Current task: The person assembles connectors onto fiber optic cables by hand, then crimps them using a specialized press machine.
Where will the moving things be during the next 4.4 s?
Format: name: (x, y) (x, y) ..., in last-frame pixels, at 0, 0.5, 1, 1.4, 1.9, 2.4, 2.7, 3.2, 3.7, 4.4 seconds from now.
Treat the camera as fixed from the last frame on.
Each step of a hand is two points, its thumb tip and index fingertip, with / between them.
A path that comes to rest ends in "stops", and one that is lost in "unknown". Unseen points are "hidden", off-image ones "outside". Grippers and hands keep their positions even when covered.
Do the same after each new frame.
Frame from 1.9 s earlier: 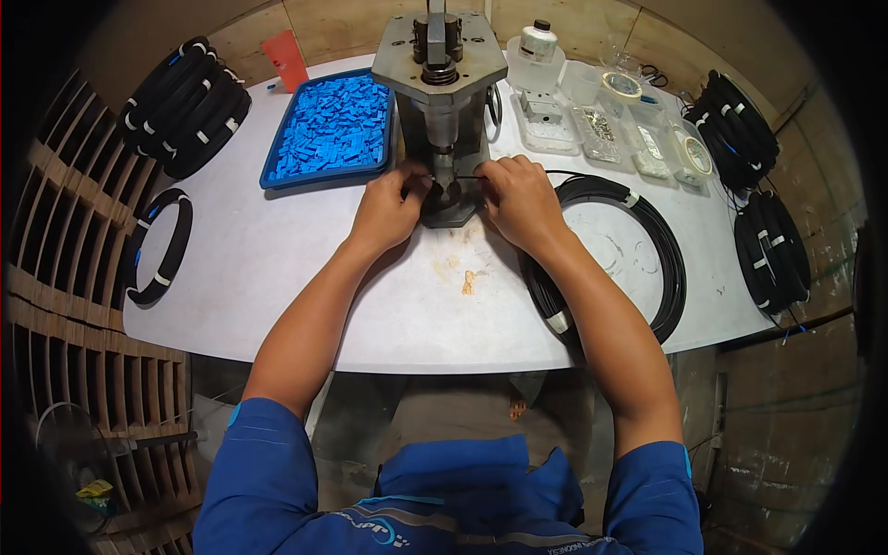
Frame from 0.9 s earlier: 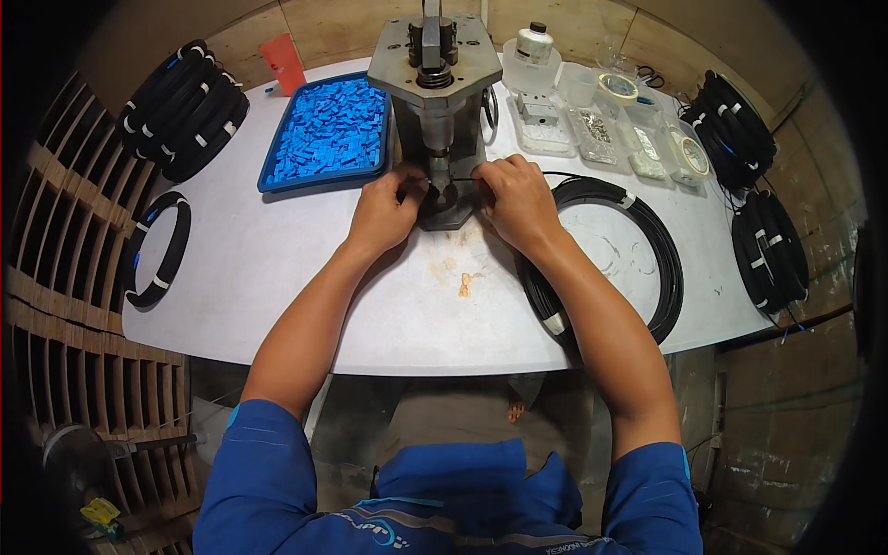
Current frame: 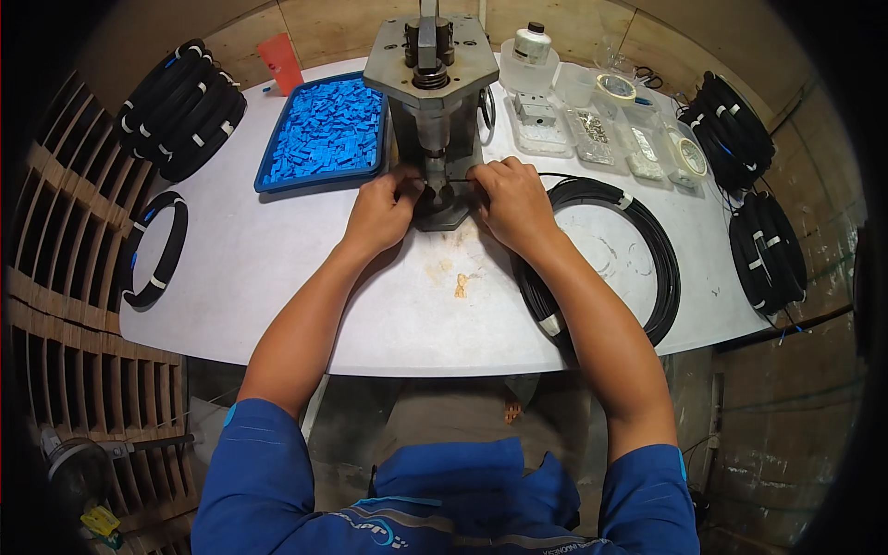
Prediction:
small white and silver connector: hidden hidden hidden (428, 181) (432, 202) (434, 208) (434, 208) (433, 204) (438, 204) (441, 202)
left hand: (416, 185)/(417, 176) (416, 186)/(417, 176) (417, 184)/(417, 176) (416, 186)/(418, 178) (422, 206)/(419, 200) (426, 215)/(421, 209) (425, 213)/(422, 207) (426, 210)/(421, 204) (422, 212)/(424, 204) (432, 208)/(429, 204)

